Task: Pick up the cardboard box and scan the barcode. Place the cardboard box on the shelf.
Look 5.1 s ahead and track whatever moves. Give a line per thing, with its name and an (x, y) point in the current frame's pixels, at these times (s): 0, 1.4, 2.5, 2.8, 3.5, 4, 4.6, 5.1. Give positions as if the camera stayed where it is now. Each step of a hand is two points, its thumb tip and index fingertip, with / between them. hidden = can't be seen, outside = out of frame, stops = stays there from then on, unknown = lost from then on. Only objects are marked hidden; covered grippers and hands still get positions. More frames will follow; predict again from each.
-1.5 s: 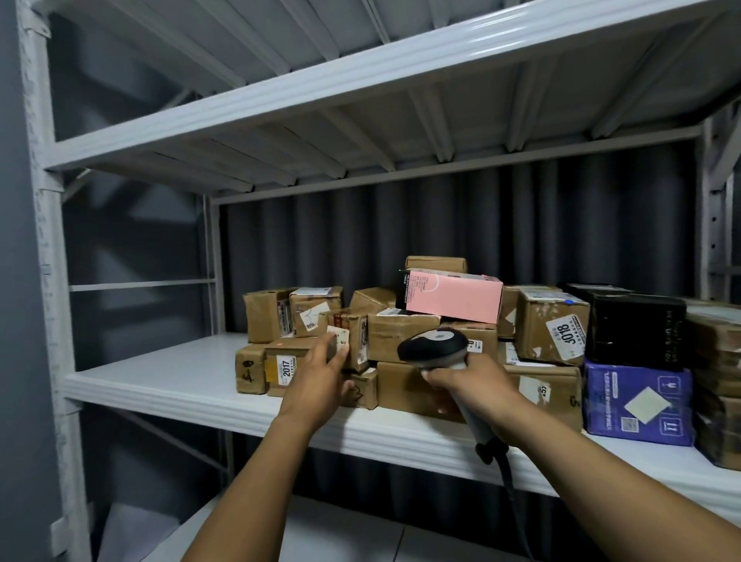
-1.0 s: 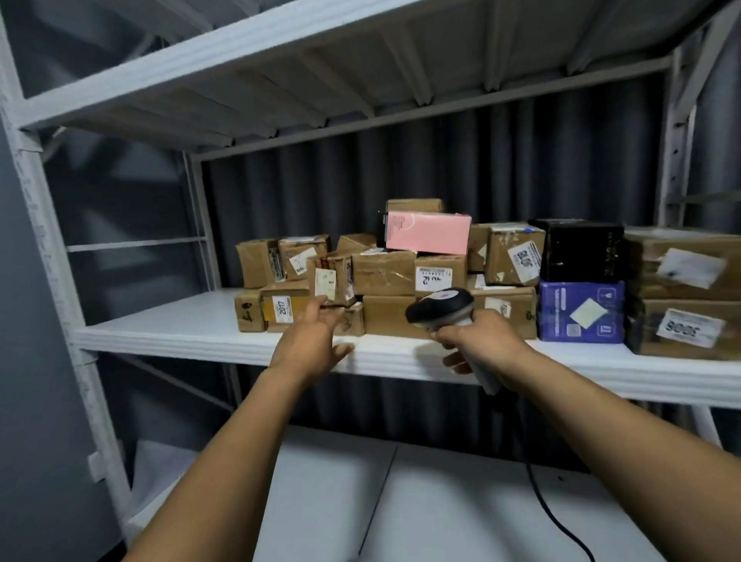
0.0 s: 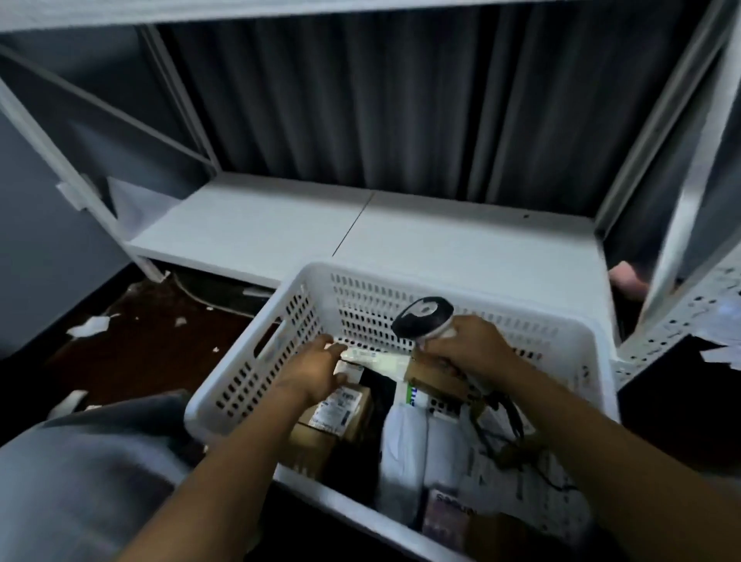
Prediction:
handheld barcode scanner: (431, 328) (436, 349) (474, 309) (481, 303) (483, 296) (690, 157) hidden hidden
cardboard box with white printed pattern: (332, 411) (375, 366) (302, 337) (302, 331) (334, 330) (497, 197) hidden hidden
left hand: (348, 371)/(343, 340) (397, 393)/(345, 339) (306, 369)/(246, 301) (305, 365)/(250, 298) (316, 340)/(284, 295) (460, 236)/(381, 148) unknown
right hand: (423, 345)/(427, 344) (421, 363)/(427, 368) (451, 327)/(460, 342) (457, 324)/(467, 342) (455, 316)/(455, 322) (608, 184)/(614, 145) unknown

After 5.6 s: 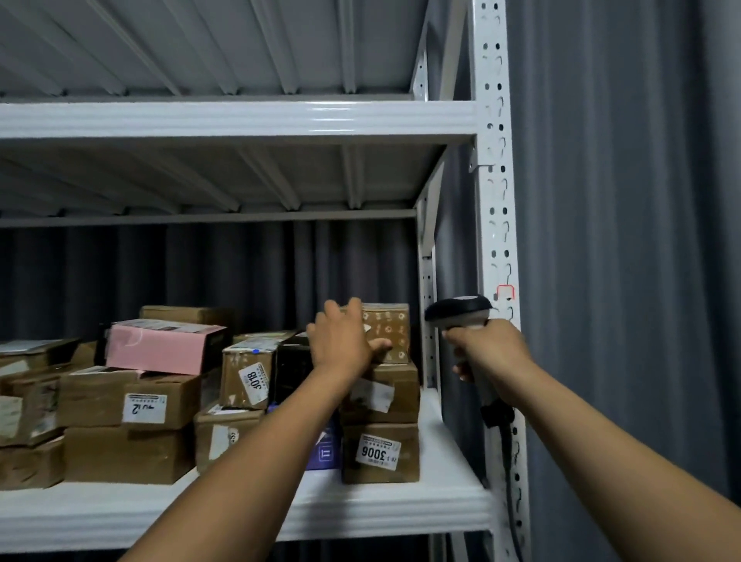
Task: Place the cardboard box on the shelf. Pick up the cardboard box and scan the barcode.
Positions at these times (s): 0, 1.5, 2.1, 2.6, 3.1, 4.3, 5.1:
handheld barcode scanner: (463, 320) outside outside outside outside outside outside
cardboard box with white printed pattern: (380, 333) (368, 344) stops
left hand: (389, 336)/(355, 306) outside outside outside outside outside outside
right hand: (445, 330)/(453, 342) outside outside outside outside outside outside

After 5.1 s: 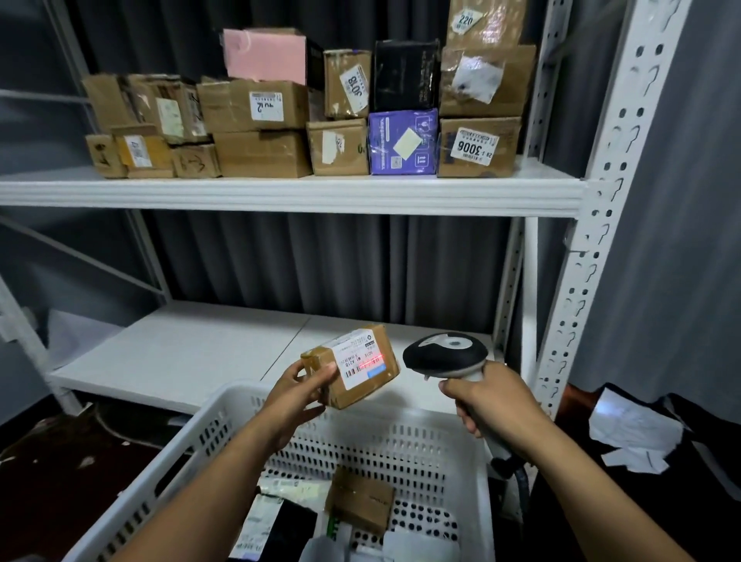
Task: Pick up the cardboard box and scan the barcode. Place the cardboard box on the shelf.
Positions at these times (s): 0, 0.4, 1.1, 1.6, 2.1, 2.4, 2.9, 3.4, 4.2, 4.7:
handheld barcode scanner: (452, 363) (461, 347) (606, 30) outside outside outside (563, 195) (499, 482) (470, 549) (491, 474)
small yellowish box labelled 3001: (354, 365) (386, 331) (457, 48) outside outside outside outside stops
flat cardboard box with red writing: outside outside outside outside outside outside outside outside outside (403, 517)
left hand: (335, 367)/(324, 357) (356, 322)/(350, 310) (440, 78)/outside outside (503, 7)/outside (499, 12)/outside (416, 230)/(404, 184) (404, 534)/(395, 501) outside (345, 525)/(342, 494)
right hand: (443, 384)/(453, 398) (432, 363)/(436, 349) (544, 56)/(555, 55) outside outside outside (542, 227)/(551, 233) (493, 512)/(502, 509) outside (464, 487)/(467, 489)

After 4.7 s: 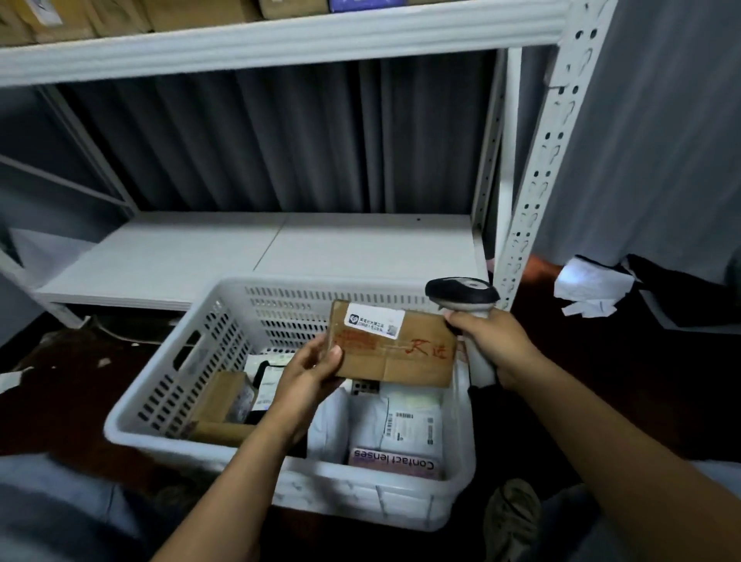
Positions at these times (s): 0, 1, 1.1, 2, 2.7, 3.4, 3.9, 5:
handheld barcode scanner: (464, 301) (411, 295) (418, 288) (451, 252) outside outside outside outside
flat cardboard box with red writing: (391, 345) (331, 300) (328, 298) (344, 285) outside outside outside outside
left hand: (343, 352)/(338, 336) (307, 322)/(295, 302) (306, 319)/(293, 300) (313, 300)/(299, 280) outside outside outside outside
right hand: (442, 313)/(445, 317) (407, 319)/(413, 325) (414, 313)/(422, 321) (428, 272)/(429, 267) outside outside outside outside

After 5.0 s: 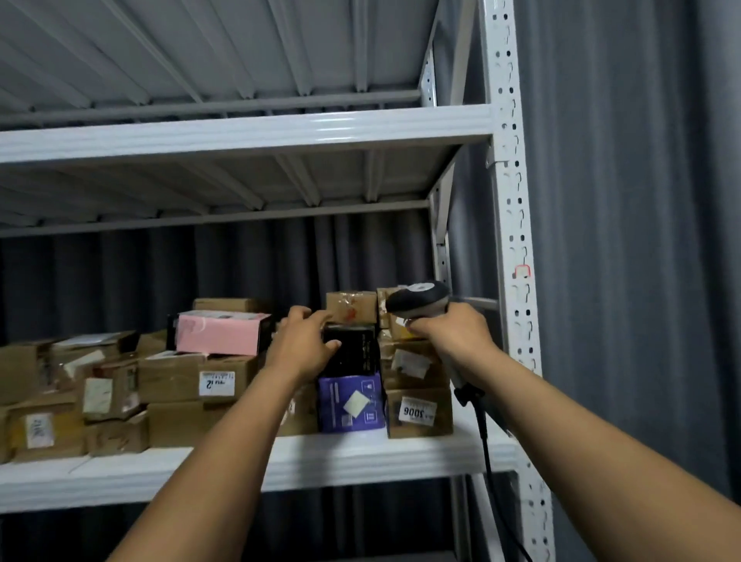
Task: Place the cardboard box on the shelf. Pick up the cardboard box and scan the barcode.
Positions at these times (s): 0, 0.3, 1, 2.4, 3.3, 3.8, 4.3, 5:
handheld barcode scanner: (423, 305) (407, 406) outside outside outside outside outside outside
left hand: (338, 341)/(329, 311) (297, 441)/(292, 403) outside outside outside outside outside outside
right hand: (411, 321)/(418, 323) (395, 436)/(401, 438) outside outside outside outside outside outside

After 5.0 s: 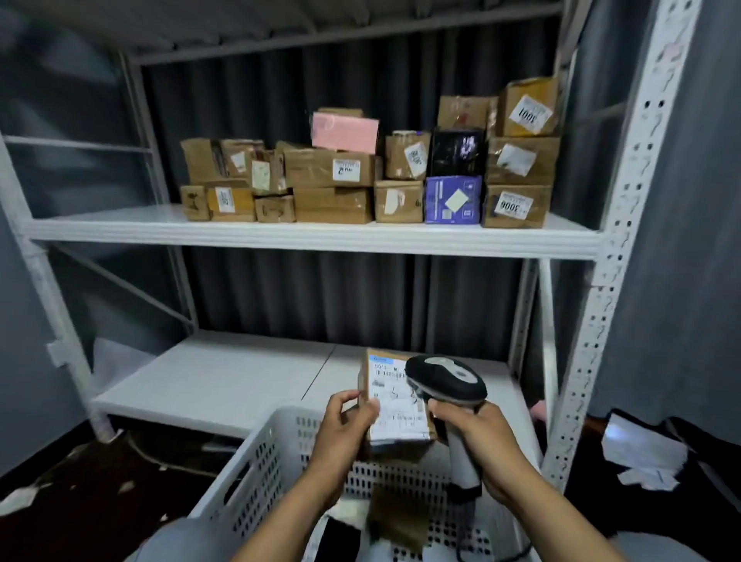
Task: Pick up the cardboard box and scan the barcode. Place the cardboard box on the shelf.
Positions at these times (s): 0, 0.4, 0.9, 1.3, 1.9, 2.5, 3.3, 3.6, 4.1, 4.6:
handheld barcode scanner: (449, 390) (506, 246) (559, 74) (567, 62) (552, 67) (540, 59) (536, 63) (502, 183) (477, 385) (449, 453)
taped cardboard box with handwritten label: (396, 402) (433, 254) (433, 110) (461, 103) (462, 102) (467, 106) (461, 108) (461, 108) hidden hidden
left hand: (376, 403)/(369, 394) (428, 263)/(408, 250) (425, 77)/(418, 107) (446, 45)/(432, 99) (463, 87)/(442, 91) (460, 93)/(448, 75) (425, 122)/(417, 95) (403, 229)/(398, 201) (393, 412)/(389, 385) (386, 497)/(382, 475)
right hand: (427, 405)/(426, 393) (479, 262)/(479, 256) (536, 84)/(543, 89) (543, 76)/(553, 81) (528, 81)/(537, 83) (523, 69)/(531, 72) (518, 84)/(524, 90) (494, 203)/(497, 209) (471, 405)/(478, 404) (450, 463)/(460, 476)

